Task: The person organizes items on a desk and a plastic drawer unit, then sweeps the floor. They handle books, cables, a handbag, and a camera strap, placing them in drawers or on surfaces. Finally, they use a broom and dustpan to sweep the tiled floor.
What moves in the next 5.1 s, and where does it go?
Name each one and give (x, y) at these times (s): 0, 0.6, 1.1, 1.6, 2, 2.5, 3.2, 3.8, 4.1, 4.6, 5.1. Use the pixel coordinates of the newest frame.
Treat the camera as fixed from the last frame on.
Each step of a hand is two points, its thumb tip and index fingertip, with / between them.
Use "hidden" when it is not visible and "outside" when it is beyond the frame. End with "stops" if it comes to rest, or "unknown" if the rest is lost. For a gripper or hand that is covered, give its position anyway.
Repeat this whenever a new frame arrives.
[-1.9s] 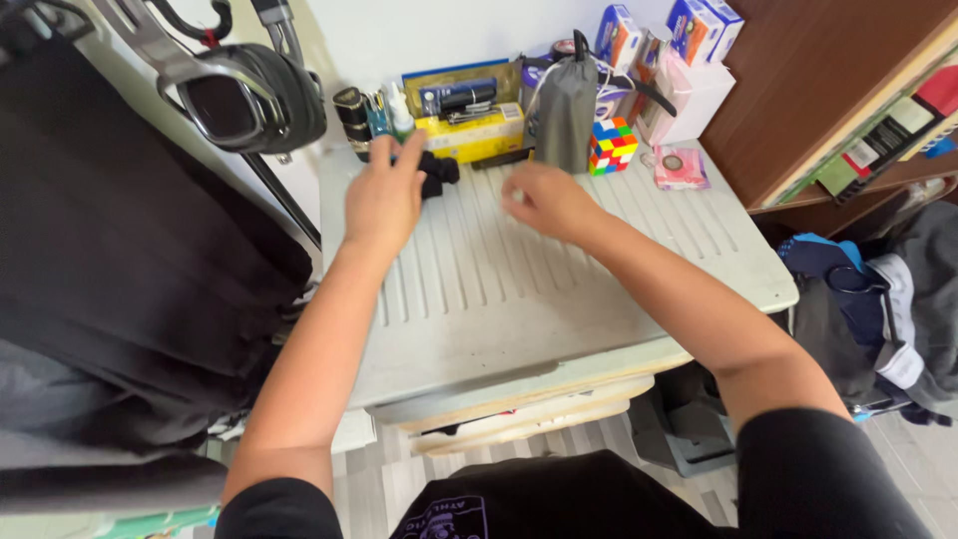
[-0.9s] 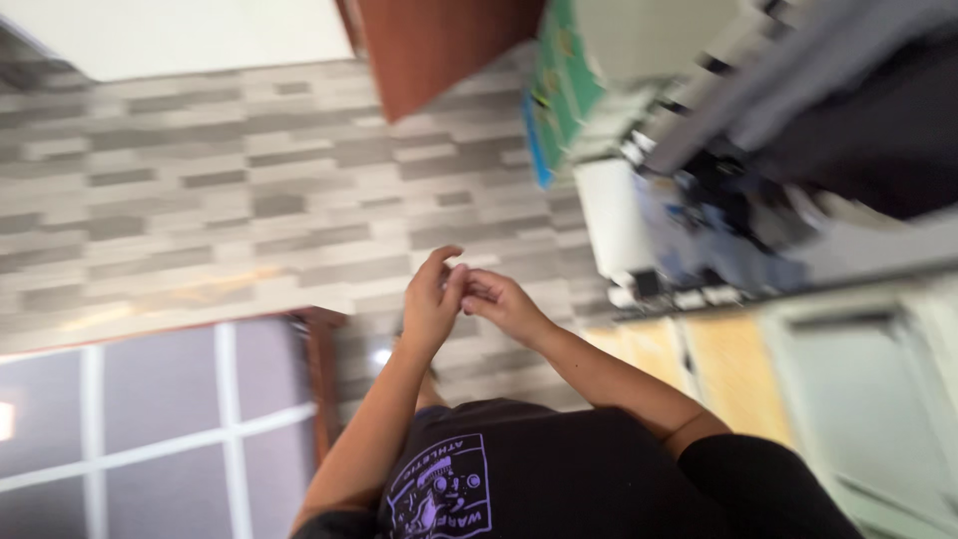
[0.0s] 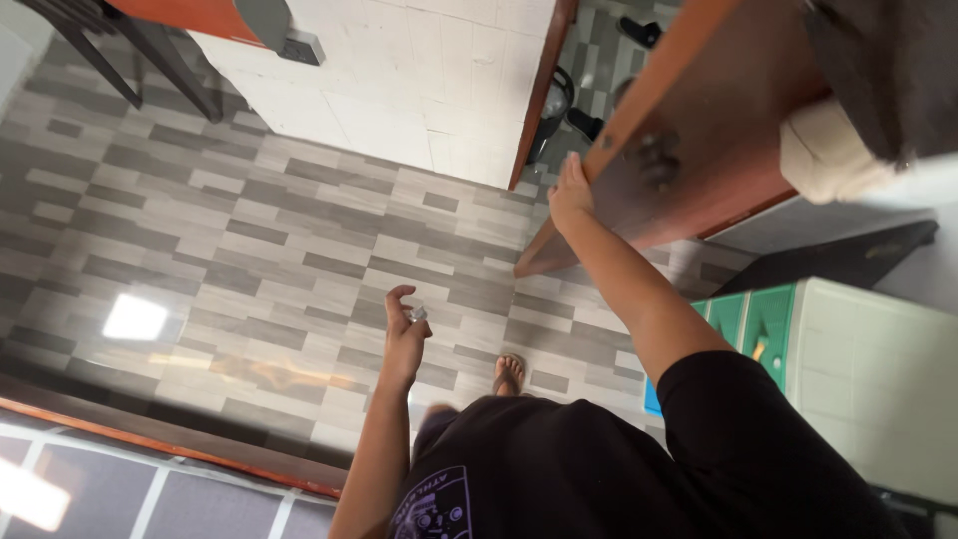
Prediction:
small white and purple wrapper: (418, 313) (504, 165) (633, 103) (672, 93) (603, 47) (546, 50) (546, 50) (546, 50) (546, 50) hidden hidden
reddish-brown wooden door: (696, 135) (762, 436) stops
straw broom with orange handle: hidden hidden hidden (476, 18) (476, 18) (476, 18) (476, 18) (482, 5) outside outside (692, 6)
red long-handled dustpan: hidden hidden hidden (476, 102) (476, 102) (476, 102) (476, 102) (475, 94) (497, 68) outside (674, 131)
left hand: (422, 326)/(410, 289) (507, 185)/(506, 180) (621, 108)/(619, 128) (644, 110)/(640, 120) (620, 92)/(613, 98) (616, 98)/(609, 106) (599, 93)/(589, 100) (601, 75)/(591, 81) (608, 48)/(596, 46) outside (703, 46)/(685, 44)
right hand: (557, 199)/(557, 183) (526, 207)/(531, 181) (618, 126)/(619, 117) (661, 114)/(663, 113) (597, 67)/(598, 68) (564, 79)/(563, 77) (490, 47)/(471, 30) (484, 31)/(467, 24) outside outside (700, 7)/outside

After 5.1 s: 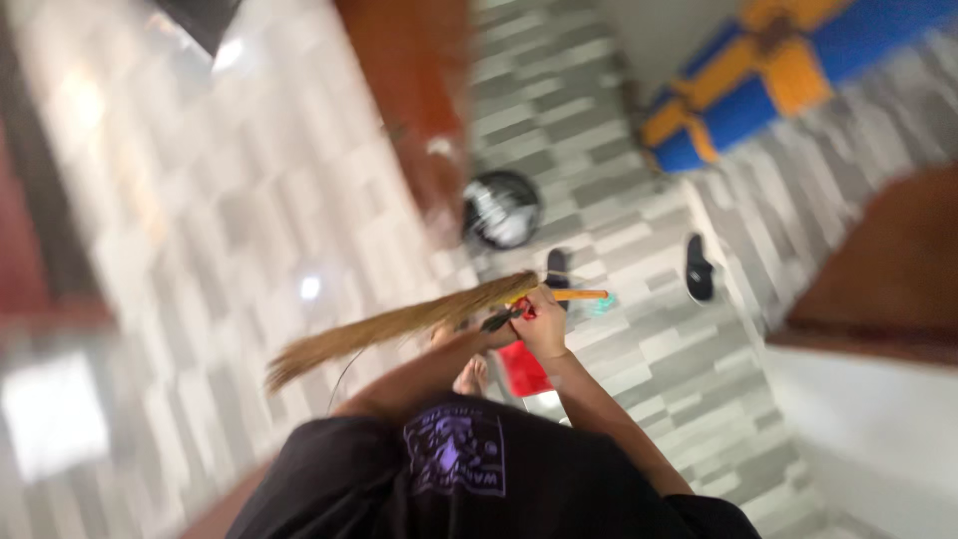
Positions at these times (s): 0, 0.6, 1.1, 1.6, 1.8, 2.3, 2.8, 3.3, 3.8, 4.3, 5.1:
straw broom with orange handle: (501, 299) (218, 410) (63, 260) (143, 204) (122, 176) outside outside outside outside outside outside
red long-handled dustpan: (524, 364) (361, 318) (264, 360) (252, 373) (254, 366) stops
left hand: (535, 337)/(538, 318) (351, 362)/(345, 349) (194, 401)/(184, 397) (156, 407)/(139, 394) (79, 422)/(73, 412) outside outside outside outside outside outside
right hand: (513, 308)/(520, 294) (258, 381)/(247, 370) (115, 267)/(122, 245) (180, 206)/(196, 208) (210, 198)/(215, 197) (121, 37)/(127, 39) outside outside outside outside outside

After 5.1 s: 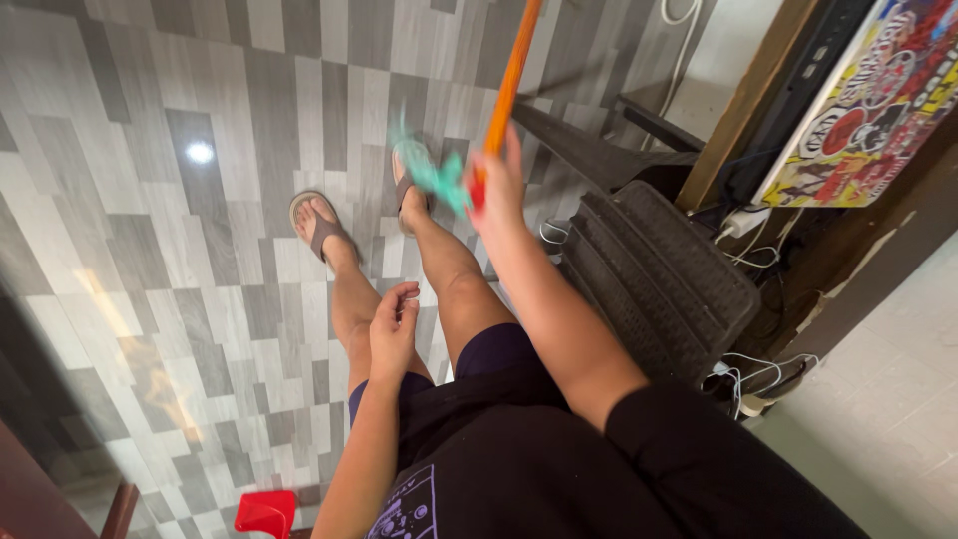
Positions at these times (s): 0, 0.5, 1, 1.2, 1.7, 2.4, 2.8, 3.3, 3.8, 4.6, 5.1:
straw broom with orange handle: (521, 52) (660, 30) (640, 74) (654, 29) (586, 50) (283, 199) (568, 133) outside (138, 334) (230, 343) (0, 77)
left hand: (414, 302)/(414, 286) (396, 296)/(398, 283) (406, 290)/(408, 276) (404, 291)/(405, 276) (389, 304)/(391, 289) (303, 360)/(305, 341) (284, 379)/(286, 362) (270, 391)/(267, 372) (249, 421)/(245, 403) (327, 429)/(320, 416) (331, 439)/(323, 426)
right hand: (479, 158)/(506, 123) (603, 82)/(614, 66) (604, 107)/(606, 105) (606, 56)/(615, 50) (548, 254)/(573, 220) (434, 391)/(432, 333) (542, 266)/(541, 279) (160, 128)/(176, 117) (365, 400)/(361, 393) (409, 369)/(389, 346) (187, 131)/(213, 147)

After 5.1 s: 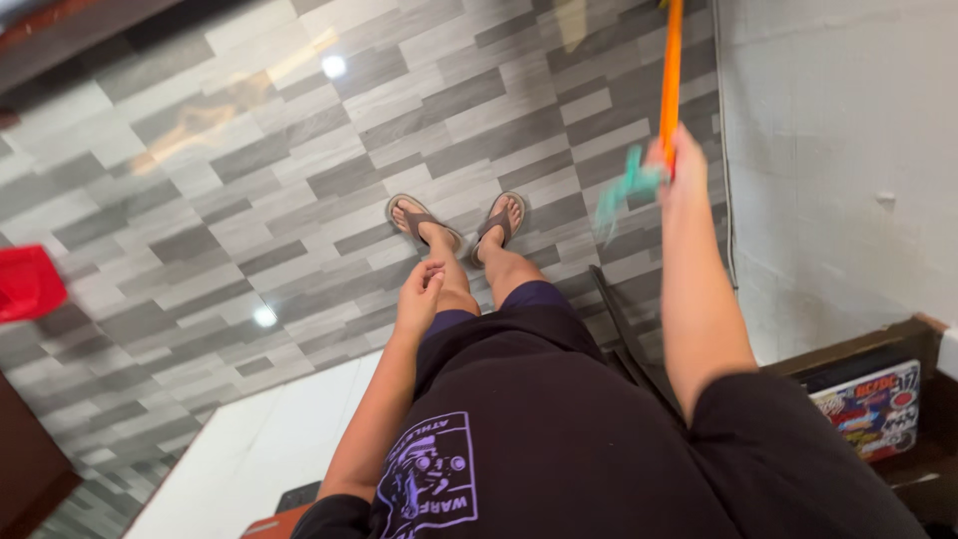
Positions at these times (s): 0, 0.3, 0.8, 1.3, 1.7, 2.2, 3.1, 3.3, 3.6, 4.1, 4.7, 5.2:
straw broom with orange handle: (674, 45) (453, 71) (397, 103) (279, 217) (325, 108) outside (135, 221) (275, 238) (593, 167) (398, 188) (577, 176) (624, 217)
left hand: (440, 275)/(442, 265) (393, 297)/(393, 285) (354, 283)/(355, 271) (309, 297)/(309, 288) (301, 272)/(304, 263) (261, 235)/(260, 228) (390, 198)/(388, 197) (463, 164)/(458, 166) (562, 98)/(559, 104) (537, 50)/(538, 62) (601, 20)/(606, 22) (687, 36)/(687, 42)
right hand: (672, 120)/(662, 132) (480, 193)/(477, 181) (509, 254)/(507, 233) (374, 274)/(371, 270) (447, 233)/(441, 219) outside (189, 149)/(203, 156) (307, 73)/(337, 86) (491, 28)/(508, 21) (295, 101)/(307, 87) (469, 63)/(468, 82) (565, 153)/(575, 151)

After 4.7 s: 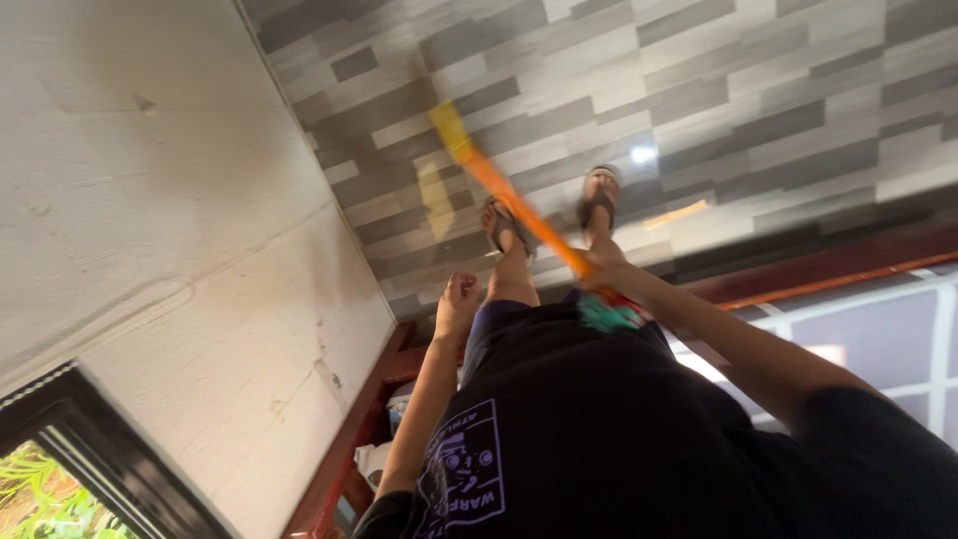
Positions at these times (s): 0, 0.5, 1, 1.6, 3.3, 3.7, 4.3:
straw broom with orange handle: (486, 177) (432, 113) outside outside outside outside outside
dark woven plastic chair: outside outside outside outside (416, 265) stops
left hand: (477, 284)/(471, 279) (411, 266)/(407, 258) outside outside (568, 181)/(564, 173) (553, 171)/(551, 163) (564, 192)/(561, 183)
right hand: (584, 287)/(578, 257) (490, 182)/(479, 179) (713, 39)/(712, 60) outside outside unknown

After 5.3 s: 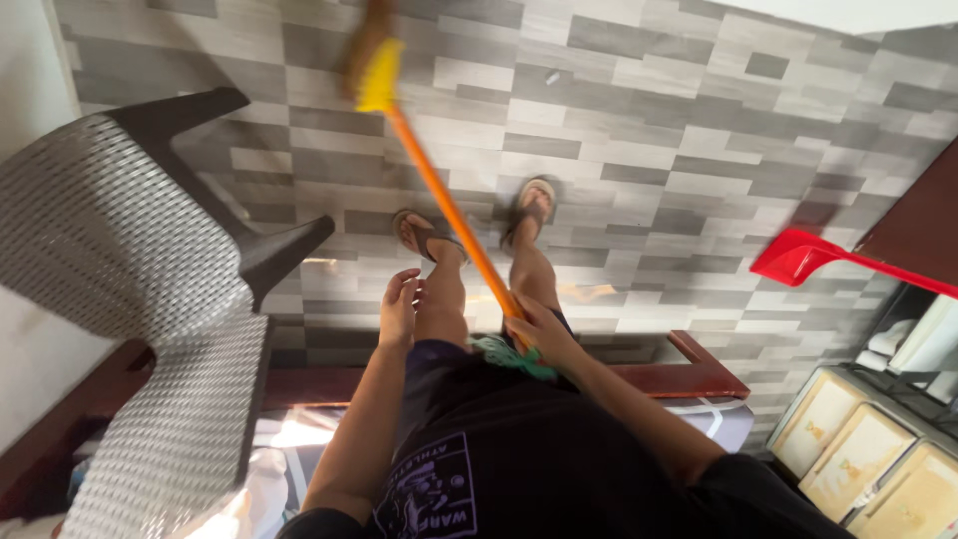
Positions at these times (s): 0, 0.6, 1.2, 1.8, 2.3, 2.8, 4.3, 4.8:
straw broom with orange handle: (409, 142) (370, 98) stops
small clear plastic piece: (552, 78) (552, 78) (549, 112) (532, 200) hidden hidden hidden hidden
left hand: (414, 283)/(419, 274) (503, 219)/(505, 212) (511, 212)/(511, 202) (517, 204)/(515, 177) unknown
right hand: (510, 316)/(503, 303) (567, 130)/(564, 110) (542, 114)/(546, 102) (552, 211)/(542, 187) unknown

